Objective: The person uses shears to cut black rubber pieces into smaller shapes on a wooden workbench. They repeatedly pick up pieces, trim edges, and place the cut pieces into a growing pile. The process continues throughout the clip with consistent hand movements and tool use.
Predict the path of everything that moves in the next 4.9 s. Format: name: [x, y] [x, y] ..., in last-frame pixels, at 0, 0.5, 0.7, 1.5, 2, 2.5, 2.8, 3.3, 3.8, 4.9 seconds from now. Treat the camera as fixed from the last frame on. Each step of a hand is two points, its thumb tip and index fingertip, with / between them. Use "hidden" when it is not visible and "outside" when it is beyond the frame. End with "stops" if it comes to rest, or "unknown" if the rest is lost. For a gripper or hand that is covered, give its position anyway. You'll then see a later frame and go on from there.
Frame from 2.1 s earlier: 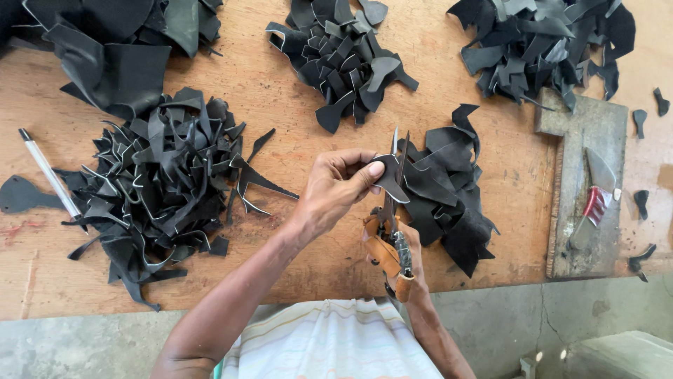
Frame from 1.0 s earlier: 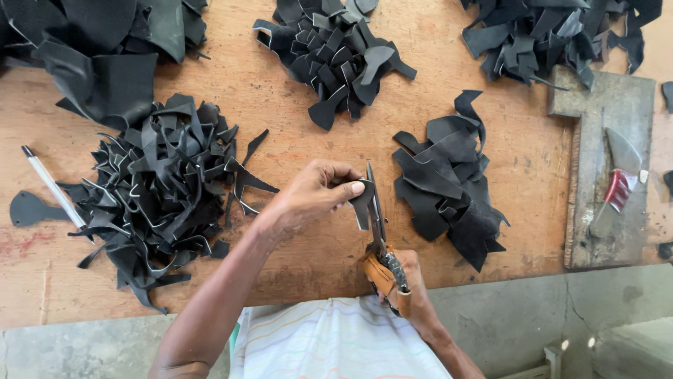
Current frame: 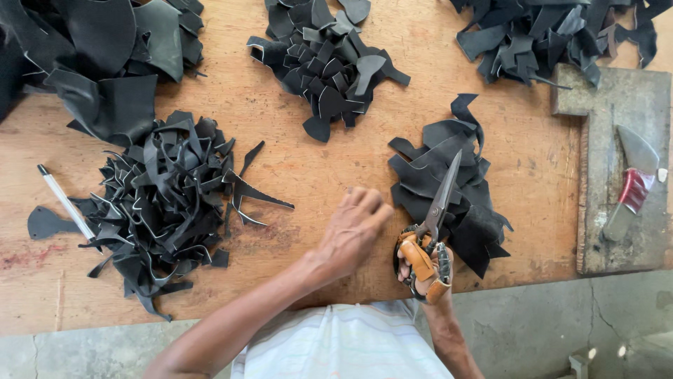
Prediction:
shears with leather-wrapped handles: [430, 224] [426, 224] [426, 227] [408, 243] [388, 238] [386, 236] [383, 228] [382, 227] [382, 248] [396, 239]
long black rubber piece: [421, 176] [421, 176] [421, 176] [357, 166] [351, 181] [349, 182] [353, 185] [355, 191] [351, 208] [336, 176]
left hand: [375, 226]/[387, 212] [300, 196]/[304, 181] [377, 194]/[373, 173] [347, 174]/[343, 158] [365, 183]/[363, 181] [358, 179]/[364, 177] [361, 182]/[367, 180] [361, 188]/[368, 186] [360, 205]/[366, 205] [339, 178]/[333, 144]
right hand: [411, 246]/[404, 251] [406, 247]/[399, 247] [407, 249]/[399, 246] [388, 266]/[384, 262] [371, 263]/[377, 261] [367, 264]/[371, 260] [368, 262]/[369, 257] [369, 263]/[368, 255] [376, 281]/[375, 286] [383, 273]/[390, 264]

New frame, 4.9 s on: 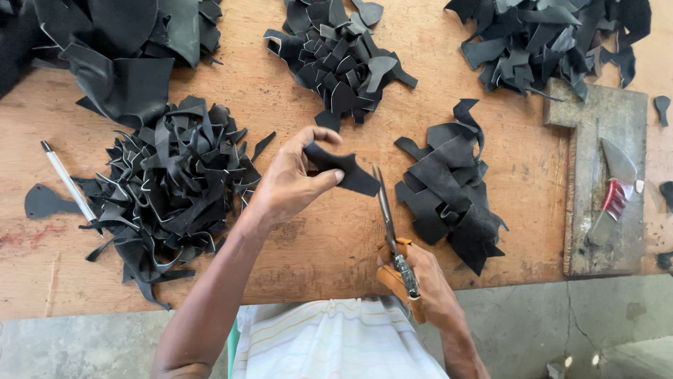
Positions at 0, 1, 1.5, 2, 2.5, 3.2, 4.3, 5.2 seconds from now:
shears with leather-wrapped handles: [392, 240] [379, 224] [381, 221] [382, 223] [381, 225] [378, 227] [388, 216] [387, 216]
long black rubber piece: [344, 171] [357, 148] [360, 145] [361, 146] [361, 149] [360, 154] [371, 157] [373, 162]
left hand: [341, 177]/[336, 143] [357, 170]/[356, 139] [362, 167]/[356, 138] [361, 163]/[358, 139] [361, 165]/[358, 142] [357, 157]/[355, 149] [370, 160]/[374, 153] [371, 166]/[377, 166]
right hand: [379, 273]/[385, 265] [363, 264]/[367, 251] [364, 259]/[372, 252] [368, 254]/[375, 253] [374, 255]/[375, 259] [371, 250]/[367, 253] [371, 248]/[372, 244] [371, 243]/[366, 247]

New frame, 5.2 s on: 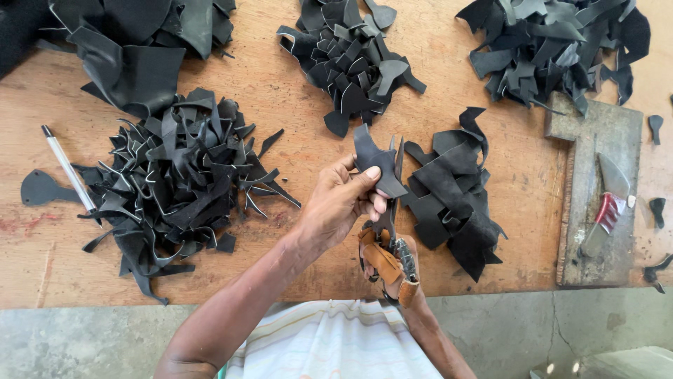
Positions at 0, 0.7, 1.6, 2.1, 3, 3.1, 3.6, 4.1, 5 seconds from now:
shears with leather-wrapped handles: [387, 219] [390, 213] [382, 241] [384, 230] [388, 218] [388, 218] [391, 221] [392, 221] [390, 229]
long black rubber piece: [376, 164] [380, 167] [364, 175] [375, 167] [380, 166] [382, 166] [382, 167] [384, 167] [381, 174]
left hand: [375, 168]/[380, 168] [379, 164]/[384, 164] [370, 192]/[375, 174] [370, 178]/[374, 177] [376, 173]/[377, 180] [376, 173]/[378, 180] [379, 174]/[382, 177] [379, 174]/[382, 178] [376, 168]/[380, 180]
right hand: [370, 245]/[364, 249] [369, 241]/[367, 236] [369, 271]/[367, 273] [368, 263]/[369, 251] [368, 247]/[371, 238] [368, 249]/[370, 237] [369, 245]/[371, 242] [370, 252]/[371, 240] [378, 253]/[377, 255]

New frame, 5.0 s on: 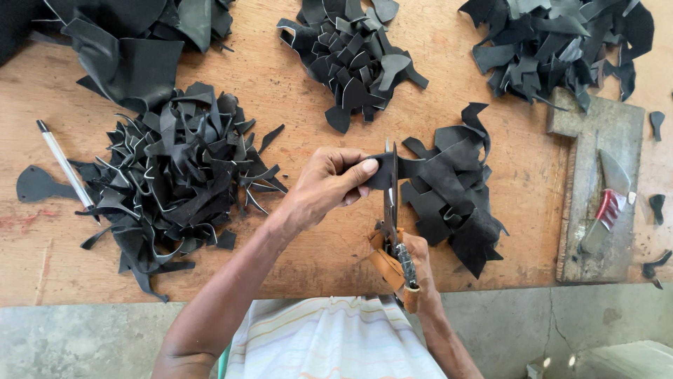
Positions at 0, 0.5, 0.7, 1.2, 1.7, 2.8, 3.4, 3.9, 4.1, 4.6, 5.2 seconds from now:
long black rubber piece: [382, 171] [382, 168] [382, 168] [379, 172] [379, 175] [360, 178] [363, 180] [354, 154] [353, 148] [367, 155] [368, 152]
left hand: [377, 164]/[381, 176] [376, 156]/[383, 156] [376, 153]/[383, 156] [379, 158]/[385, 163] [381, 160]/[385, 168] [374, 186]/[374, 186] [374, 186]/[376, 192] [365, 170]/[368, 166] [366, 167]/[367, 165] [377, 174]/[380, 164] [375, 170]/[376, 178]
right hand: [377, 250]/[377, 252] [364, 239]/[365, 234] [367, 239]/[368, 234] [373, 250]/[374, 243] [376, 252]/[376, 248] [370, 251]/[367, 257] [367, 249]/[365, 242] [368, 256]/[371, 254] [366, 257]/[373, 252] [366, 251]/[371, 246] [370, 248]/[369, 247]

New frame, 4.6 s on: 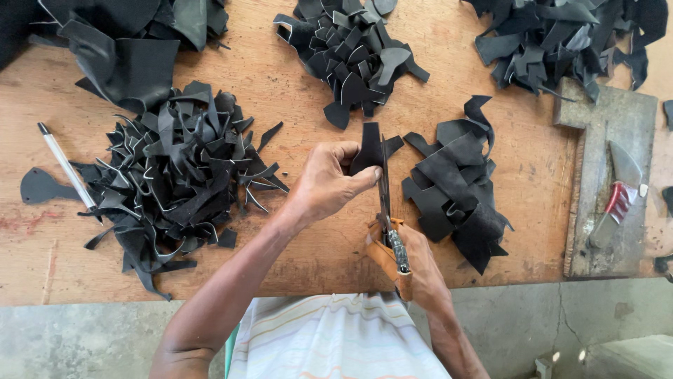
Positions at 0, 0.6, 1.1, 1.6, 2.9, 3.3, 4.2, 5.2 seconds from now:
shears with leather-wrapped handles: [386, 216] [390, 216] [392, 214] [394, 216] [398, 216] [400, 219] [398, 218] [400, 224]
long black rubber piece: [368, 151] [370, 148] [375, 149] [376, 149] [388, 155] [387, 156] [390, 162] [388, 169]
left hand: [379, 170]/[382, 160] [377, 166]/[379, 173] [382, 167]/[379, 176] [383, 168]/[383, 175] [384, 166]/[390, 170] [383, 166]/[389, 174] [383, 169]/[386, 176] [381, 178]/[383, 183]
right hand: [368, 247]/[374, 242] [373, 245]/[372, 243] [372, 243]/[374, 239] [376, 241]/[377, 239] [380, 244]/[383, 242] [378, 245]/[383, 244] [377, 248]/[380, 241] [394, 251]/[386, 243]

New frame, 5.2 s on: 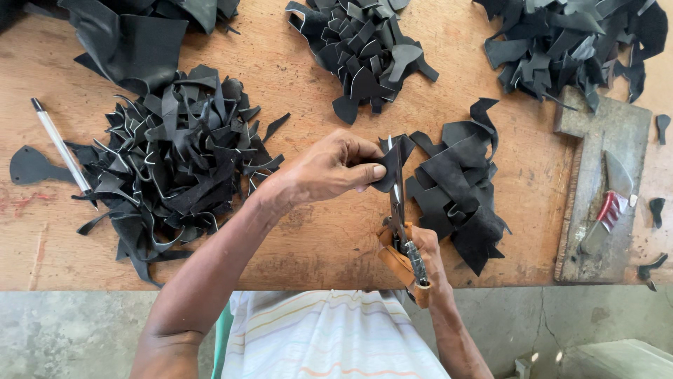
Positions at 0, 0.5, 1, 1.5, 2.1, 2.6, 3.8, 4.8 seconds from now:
shears with leather-wrapped handles: [399, 222] [396, 216] [396, 215] [396, 216] [390, 228] [378, 230] [404, 224] [395, 221]
long black rubber piece: [391, 165] [391, 169] [391, 170] [390, 174] [386, 188] [372, 201] hidden [343, 117]
left hand: [383, 174]/[385, 180] [384, 171]/[381, 166] [386, 171]/[381, 168] [385, 175]/[379, 174] [382, 184]/[379, 184] [375, 185]/[379, 191] [361, 146]/[360, 127] [353, 203]/[377, 178]
right hand: [392, 249]/[384, 240] [375, 246]/[379, 236] [379, 248]/[381, 237] [375, 249]/[379, 242] [368, 250]/[369, 249] [357, 254]/[360, 255] [389, 243]/[380, 241] [377, 244]/[372, 244]

